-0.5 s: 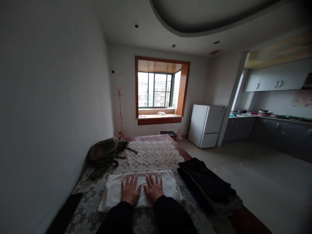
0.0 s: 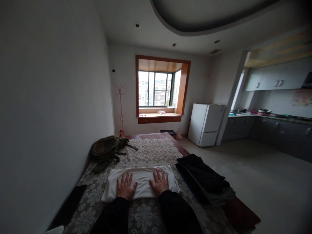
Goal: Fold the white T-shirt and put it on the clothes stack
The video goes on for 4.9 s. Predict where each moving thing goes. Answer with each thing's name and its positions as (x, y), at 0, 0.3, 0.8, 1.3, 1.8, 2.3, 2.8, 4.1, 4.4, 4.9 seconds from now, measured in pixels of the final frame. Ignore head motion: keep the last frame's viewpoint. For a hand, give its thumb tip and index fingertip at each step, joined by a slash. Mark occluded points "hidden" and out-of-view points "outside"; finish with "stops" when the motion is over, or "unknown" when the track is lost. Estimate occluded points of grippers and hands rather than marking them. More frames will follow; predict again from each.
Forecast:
left hand: (135, 183)/(132, 175) (132, 183)/(128, 174) (132, 179)/(128, 170) (133, 176)/(128, 168) (132, 180)/(128, 172) (140, 187)/(137, 177) (140, 177)/(140, 169) (137, 185)/(134, 175) unknown
right hand: (151, 180)/(154, 172) (153, 179)/(157, 171) (153, 176)/(157, 169) (153, 174)/(156, 167) (154, 178)/(157, 170) (144, 186)/(147, 176) (142, 177)/(143, 170) (146, 183)/(149, 174) (151, 180)/(154, 171) (151, 174)/(154, 166)

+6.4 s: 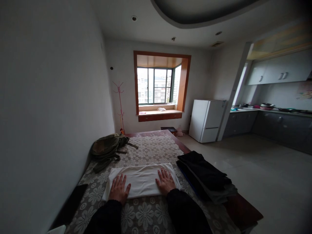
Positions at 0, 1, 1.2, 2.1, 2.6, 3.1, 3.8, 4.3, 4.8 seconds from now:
white T-shirt: (142, 181) (141, 181) (141, 181) (142, 181) (144, 180) (146, 180) (144, 179) (157, 175) (155, 177)
left hand: (129, 185)/(125, 176) (123, 191)/(124, 184) (116, 191)/(111, 183) unknown
right hand: (157, 180)/(159, 171) (157, 189)/(159, 178) (157, 189)/(158, 178) (157, 189)/(158, 178) (115, 205)/(115, 191) (118, 189)/(116, 189) (141, 175)/(134, 172) (157, 169)/(148, 165) (153, 177)/(152, 165)

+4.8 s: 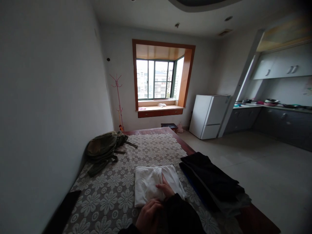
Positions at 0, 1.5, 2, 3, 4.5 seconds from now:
right hand: (154, 184)/(152, 169) (174, 187)/(166, 169) (177, 187)/(170, 171) (178, 188)/(172, 171) (160, 179)/(160, 169)

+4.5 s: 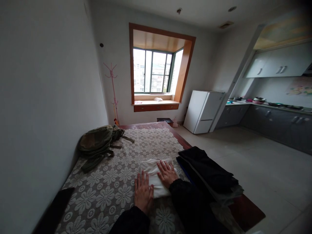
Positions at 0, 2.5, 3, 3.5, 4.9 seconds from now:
white T-shirt: (157, 177) hidden (144, 200) (144, 207) hidden

